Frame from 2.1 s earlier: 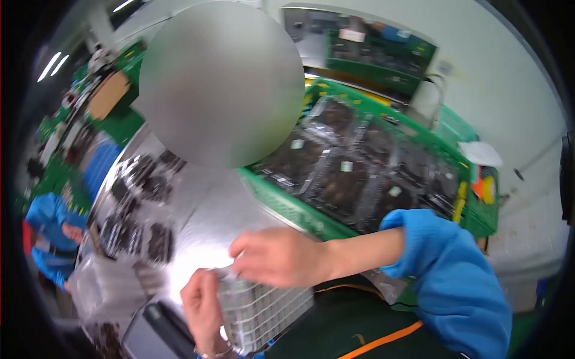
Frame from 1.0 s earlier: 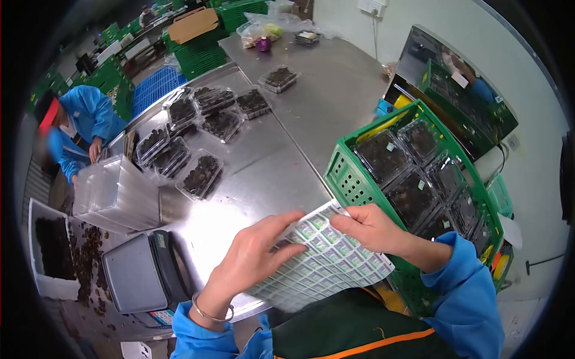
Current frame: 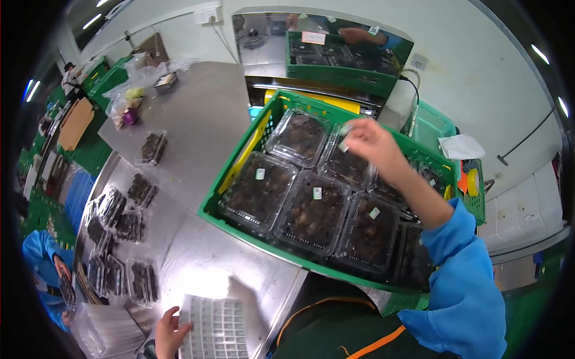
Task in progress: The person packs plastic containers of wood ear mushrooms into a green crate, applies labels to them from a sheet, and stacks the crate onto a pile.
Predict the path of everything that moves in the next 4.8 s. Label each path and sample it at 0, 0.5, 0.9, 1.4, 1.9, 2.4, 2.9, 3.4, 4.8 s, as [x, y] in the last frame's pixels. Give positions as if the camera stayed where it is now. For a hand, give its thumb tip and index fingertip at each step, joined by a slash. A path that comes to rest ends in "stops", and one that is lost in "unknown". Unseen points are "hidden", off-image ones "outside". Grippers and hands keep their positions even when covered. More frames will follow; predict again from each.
sheet of small labels: [214, 330] [264, 319] stops
clear container of mushrooms: [346, 160] [346, 160] [346, 160] [355, 143] [319, 197] [327, 194] [345, 205] [355, 203] [382, 199]
small white and green label: [345, 132] [301, 125] stops
small white and green label: [343, 146] [343, 146] [343, 146] [365, 135] [328, 194] [330, 189] [346, 193] [352, 189] [374, 190]
left hand: [190, 325]/[179, 310] [189, 298]/[180, 285] [275, 225]/[271, 200] [346, 149]/[324, 146] [314, 237]/[308, 205] [318, 232]/[323, 205] [322, 224]/[310, 218] [344, 226]/[343, 226] [374, 222]/[374, 223]
right hand: [343, 152]/[340, 139] [302, 126]/[305, 121] [372, 134]/[373, 130] [389, 171]/[389, 158] [355, 195]/[345, 187] [355, 212]/[354, 183] [375, 177]/[363, 173] [363, 190]/[363, 169] [379, 232]/[371, 197]

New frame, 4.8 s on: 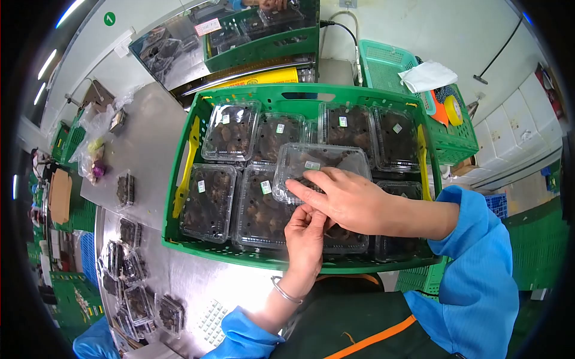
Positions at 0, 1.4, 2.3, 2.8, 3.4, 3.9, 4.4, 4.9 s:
small white and green label: [312, 166] [312, 168] hidden hidden [327, 117] stops
left hand: [320, 204]/[323, 204] [328, 208]/[328, 206] [328, 209]/[328, 210] [308, 195]/[306, 185] [311, 187]/[312, 176] [316, 186]/[311, 176] [315, 188]/[312, 178] [310, 183]/[306, 174]
right hand: [328, 215]/[299, 182] [335, 210]/[301, 192] [333, 171]/[300, 138] [364, 88]/[357, 73] [329, 171]/[324, 172] [329, 172]/[324, 174] [329, 180]/[326, 176] [336, 168]/[333, 161]

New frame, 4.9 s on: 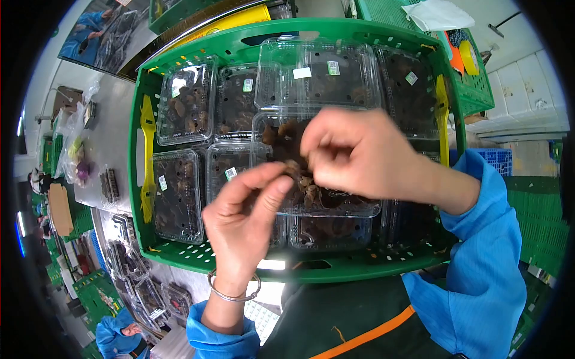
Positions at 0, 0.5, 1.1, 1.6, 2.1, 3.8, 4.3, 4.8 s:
clear container of mushrooms: [316, 164] [320, 164] [320, 185] [312, 195] [273, 151] hidden hidden hidden
small white and green label: [302, 73] [305, 73] [305, 184] [297, 187] [265, 136] hidden hidden hidden
left hand: [282, 185]/[275, 169] [273, 179]/[274, 160] [268, 218]/[262, 203] [251, 230]/[249, 209] [196, 169]/[199, 144] unknown
right hand: [321, 159]/[316, 148] [375, 49]/[381, 42] [390, 181]/[395, 151] [379, 233]/[373, 205] [317, 216]/[314, 195] unknown

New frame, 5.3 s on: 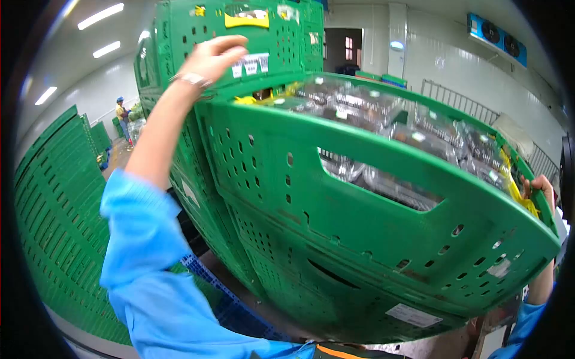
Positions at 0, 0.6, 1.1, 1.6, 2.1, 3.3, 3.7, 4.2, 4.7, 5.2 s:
green folding crate: [377, 180] [415, 228] [436, 273] [436, 273] hidden hidden hidden hidden hidden hidden
left hand: [244, 56]/[245, 46] [247, 271]/[228, 257] [391, 331]/[365, 333] outside/[369, 357] outside unknown
right hand: [532, 184]/[532, 184] [531, 245]/[524, 231] [525, 219]/[504, 208] outside outside unknown

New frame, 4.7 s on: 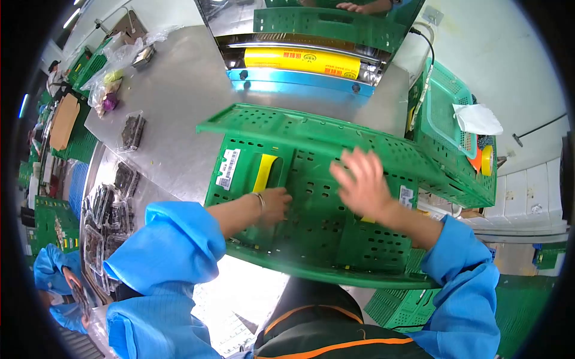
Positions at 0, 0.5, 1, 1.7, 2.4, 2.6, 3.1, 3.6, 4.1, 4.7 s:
green folding crate: [314, 197] [315, 183] [289, 178] [302, 174] [290, 169] stops
clear container of mushrooms: [150, 285] [150, 285] [150, 285] [150, 285] [152, 283] [126, 262] [149, 253] [143, 205] [375, 155] [338, 150]
clear container of mushrooms: hidden hidden hidden hidden [117, 282] [121, 287] [147, 262] [98, 233] [255, 125] [242, 124]
clear container of mushrooms: hidden hidden hidden [128, 263] [128, 263] [128, 263] [155, 261] [149, 204] [294, 135] [294, 135]
clear container of mushrooms: hidden hidden hidden [102, 255] [102, 255] [102, 255] [102, 255] [102, 255] [102, 255] [117, 259]
left hand: [274, 224]/[271, 218] [271, 215]/[262, 209] [163, 144]/[152, 131] [248, 345]/[245, 328] [121, 292]/[129, 296] [121, 300]/[125, 296] [136, 280]/[145, 277] [89, 269]/[99, 246] [239, 113]/[238, 117] [112, 250]/[97, 252]
right hand: [343, 192]/[334, 179] [379, 106]/[383, 97] [332, 238]/[323, 227] [366, 319]/[368, 301] [155, 272]/[160, 268] [126, 243]/[129, 242] [148, 242]/[151, 243] [154, 196]/[153, 198] [385, 139]/[374, 144] [147, 135]/[147, 124]

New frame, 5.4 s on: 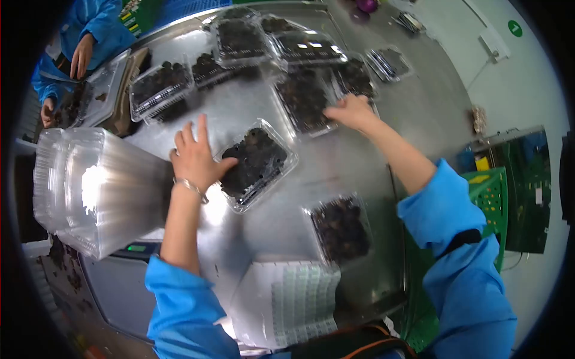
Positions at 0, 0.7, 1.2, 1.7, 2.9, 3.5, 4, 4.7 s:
clear container of mushrooms: [340, 230] [338, 237] [465, 265] [450, 254] [450, 254] [450, 254] hidden hidden
clear container of mushrooms: [256, 163] [319, 227] [489, 249] hidden [464, 214] [464, 214] hidden hidden
clear container of mushrooms: [304, 101] [377, 234] [465, 277] [423, 290] [469, 281] hidden hidden hidden
clear container of mushrooms: [305, 47] [305, 47] [305, 47] [305, 47] [528, 242] [449, 318] hidden hidden
clear container of mushrooms: [160, 87] [160, 87] [160, 87] [160, 87] [285, 169] hidden hidden hidden
clear plastic sleeve: [256, 303] hidden hidden hidden hidden hidden [264, 302] [250, 313]
left hand: [234, 160]/[206, 131] [312, 242]/[316, 238] [489, 247]/[482, 247] [494, 230]/[496, 220] [325, 173]/[315, 164] [503, 272]/[501, 267] [274, 316]/[247, 302] [274, 341]/[240, 337]
right hand: [320, 115]/[344, 103] [398, 242]/[384, 227] [473, 282]/[466, 279] [434, 309]/[426, 312] [513, 265]/[518, 251] [454, 320]/[454, 313] [460, 305]/[461, 296] [309, 296]/[307, 280]

